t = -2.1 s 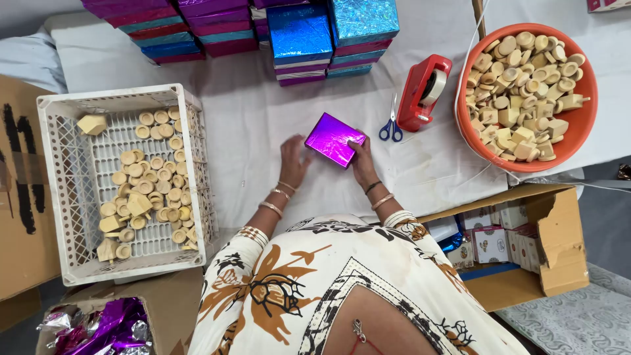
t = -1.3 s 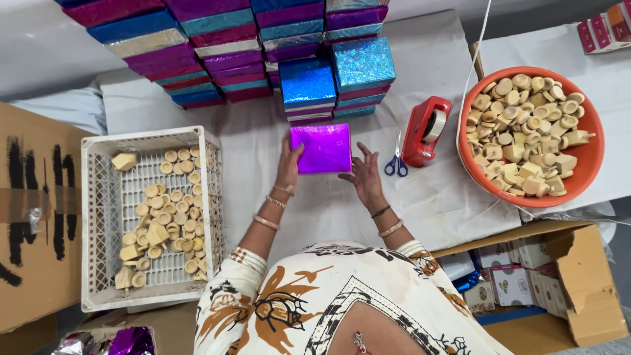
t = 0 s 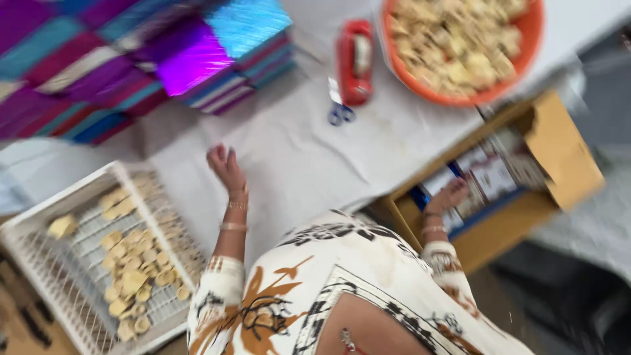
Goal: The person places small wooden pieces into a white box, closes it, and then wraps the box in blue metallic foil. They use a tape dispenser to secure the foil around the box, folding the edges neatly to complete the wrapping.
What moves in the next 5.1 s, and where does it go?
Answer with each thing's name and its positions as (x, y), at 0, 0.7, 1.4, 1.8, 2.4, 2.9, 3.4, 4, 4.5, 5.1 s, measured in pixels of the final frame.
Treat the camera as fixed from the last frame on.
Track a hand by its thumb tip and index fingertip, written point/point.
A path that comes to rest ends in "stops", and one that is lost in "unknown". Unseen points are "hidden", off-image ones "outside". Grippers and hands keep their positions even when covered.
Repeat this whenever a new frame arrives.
white printed box lid: (492, 177) (492, 177) (492, 177) (492, 177) (487, 161) (468, 130) (313, 164) (264, 169) (252, 177) (252, 170)
left hand: (231, 149)/(220, 144) (295, 199)/(290, 178) (304, 200)/(297, 178) (306, 199)/(298, 180) (300, 199)/(293, 180) (300, 188)/(294, 176) (277, 189)/(278, 179) (259, 193)/(243, 183) (262, 198)/(240, 184) (255, 193)/(244, 179)
right hand: (459, 178)/(459, 178) (459, 211)/(466, 216) (465, 158)/(468, 155) (456, 146)/(460, 137) (490, 160)/(494, 168) (462, 145)/(460, 143) (326, 179)/(326, 164) (268, 193)/(274, 154) (268, 199)/(236, 171) (264, 199)/(252, 164)

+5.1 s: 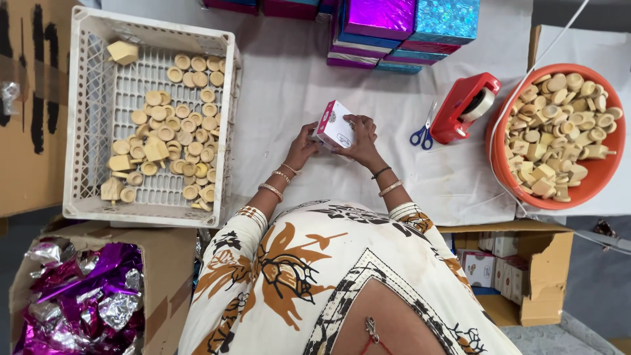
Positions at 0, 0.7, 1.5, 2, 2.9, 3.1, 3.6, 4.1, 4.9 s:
white printed box lid: (336, 124) (351, 119) (391, 129) (387, 132) (388, 141) stops
white box base: (325, 141) (332, 135) (339, 132) (337, 121) stops
wooden dreidel: (155, 149) (155, 149) (155, 149) (155, 149) (165, 140) (191, 124) (333, 133) (331, 140) (337, 141)
left hand: (320, 145)/(318, 126) (324, 141)/(324, 125) (329, 136)/(317, 105) (318, 138)/(312, 116) (182, 147)/(159, 140) (207, 128)/(189, 118) (328, 141)/(337, 127) (323, 140)/(337, 134) (330, 147)/(339, 133)
right hand: (332, 155)/(344, 118) (338, 144)/(360, 116) (405, 127)/(389, 122) (391, 149)/(406, 137) (394, 154)/(403, 145) (391, 156)/(401, 147) (400, 173)/(411, 163) (551, 192)/(558, 191) (496, 157)/(522, 146)

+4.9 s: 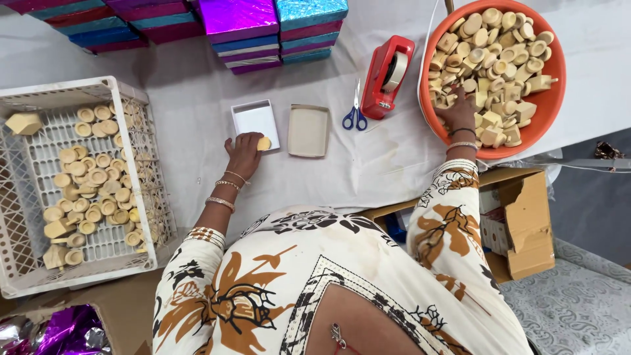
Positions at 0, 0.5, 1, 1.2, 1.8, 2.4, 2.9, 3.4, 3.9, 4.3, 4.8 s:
handful of wooden dreidels: hidden (475, 102) (366, 111) (280, 135) (98, 170) (96, 161) stops
left hand: (258, 152)/(261, 136) (260, 150)/(259, 130) (309, 163)/(305, 124) (272, 146)/(265, 112) (75, 195)/(85, 164) (79, 177)/(76, 173) (99, 179)/(89, 175) (142, 159)/(135, 153) (201, 155)/(200, 148) (207, 155)/(209, 148) (205, 160)/(208, 153)
right hand: (431, 111)/(454, 92) (453, 99)/(474, 94) (364, 112)/(374, 93) (279, 131)/(279, 118) (228, 146)/(215, 121) (489, 118)/(516, 116) (472, 113)/(506, 101) (462, 123)/(492, 103) (462, 127)/(477, 110) (463, 125)/(486, 111) (481, 117)/(497, 116)

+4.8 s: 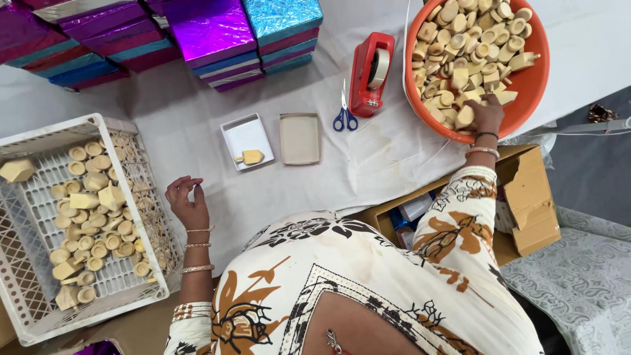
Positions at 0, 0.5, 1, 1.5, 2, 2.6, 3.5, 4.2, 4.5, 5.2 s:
handful of wooden dreidels: (468, 108) (353, 104) (94, 204) (84, 215) hidden hidden hidden hidden hidden hidden
wooden dreidel: hidden hidden hidden hidden hidden (208, 169) (242, 151) (208, 144) (196, 145) (190, 146)
left hand: (199, 186)/(201, 179) (199, 189)/(202, 185) (138, 249)/(136, 245) (129, 243)/(122, 242) (118, 220)/(100, 212) (222, 161)/(213, 152) (243, 177)/(241, 154) (232, 175)/(232, 162) (230, 173)/(233, 161) (231, 176)/(227, 162)
right hand: (465, 101)/(481, 97) (357, 107)/(353, 85) (98, 216)/(80, 195) (78, 183)/(74, 181) (251, 129)/(244, 132) (239, 166)/(231, 148) (257, 153)/(256, 134) (230, 144)/(220, 124) (225, 144)/(213, 133) (220, 142)/(215, 127)

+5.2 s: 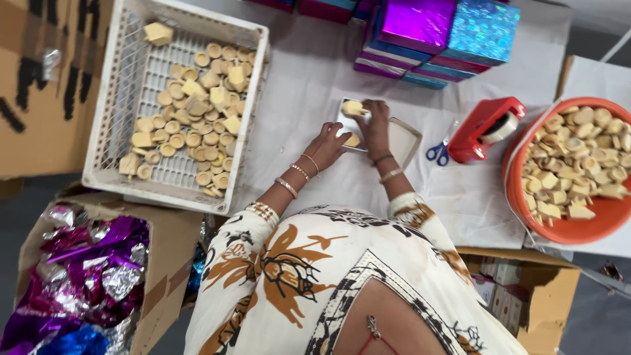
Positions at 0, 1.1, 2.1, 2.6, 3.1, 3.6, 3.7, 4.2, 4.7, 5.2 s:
round wooden cup pieces: hidden hidden hidden (261, 137) (347, 156) (343, 156) (342, 157) (343, 158) (342, 166) (353, 134)
left hand: (341, 151)/(347, 137) (220, 158)/(218, 148) (225, 172)/(228, 159) (267, 144)/(266, 127) (343, 156)/(343, 148) (336, 143)/(345, 138) (332, 140)/(343, 132) (327, 137)/(341, 129) (338, 151)/(339, 137) (336, 166)/(341, 153)
right hand: (353, 118)/(361, 104) (378, 170)/(381, 166) (374, 167)/(376, 163) (363, 163)/(358, 156) (359, 155)/(349, 147) (349, 156)/(344, 146) (349, 156)/(346, 146) (340, 166)/(344, 147) (337, 172)/(341, 157) (347, 139)/(358, 120)

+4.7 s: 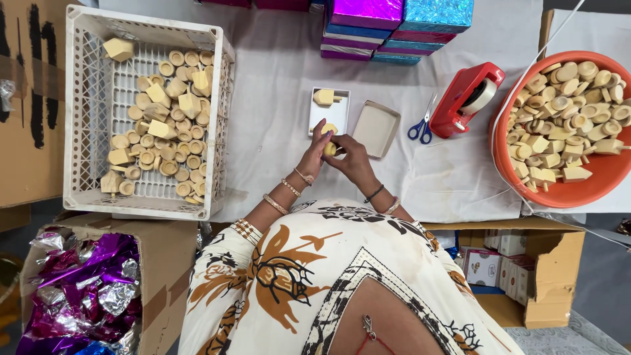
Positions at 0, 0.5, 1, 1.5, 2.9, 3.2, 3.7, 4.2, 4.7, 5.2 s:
white printed box lid: (376, 129) (376, 129) (376, 129) (376, 129) (339, 126) (332, 108) (331, 114) (333, 115) stops
white box base: (329, 112) (329, 112) (329, 112) (329, 112) (329, 112) (329, 112) (332, 135) hidden hidden hidden
round wooden cup pieces: (330, 149) (338, 113) (333, 111) (335, 113) hidden hidden hidden hidden hidden hidden
left hand: (324, 133)/(325, 119) (326, 149)/(329, 136) (322, 153)/(328, 139) (320, 155)/(328, 138) (327, 140)/(318, 120) (320, 123)/(307, 102) (315, 133)/(307, 111) (325, 145)/(315, 112) (321, 139)/(321, 124) (320, 140)/(335, 126)
right hand: (325, 156)/(327, 139) (333, 120)/(341, 98) (331, 121)/(334, 94) (337, 118)/(340, 98) (348, 142)/(362, 120) (345, 118)/(355, 99) (346, 122)/(352, 110) (342, 126)/(349, 120) (347, 129)/(349, 130) (343, 136)/(349, 128)

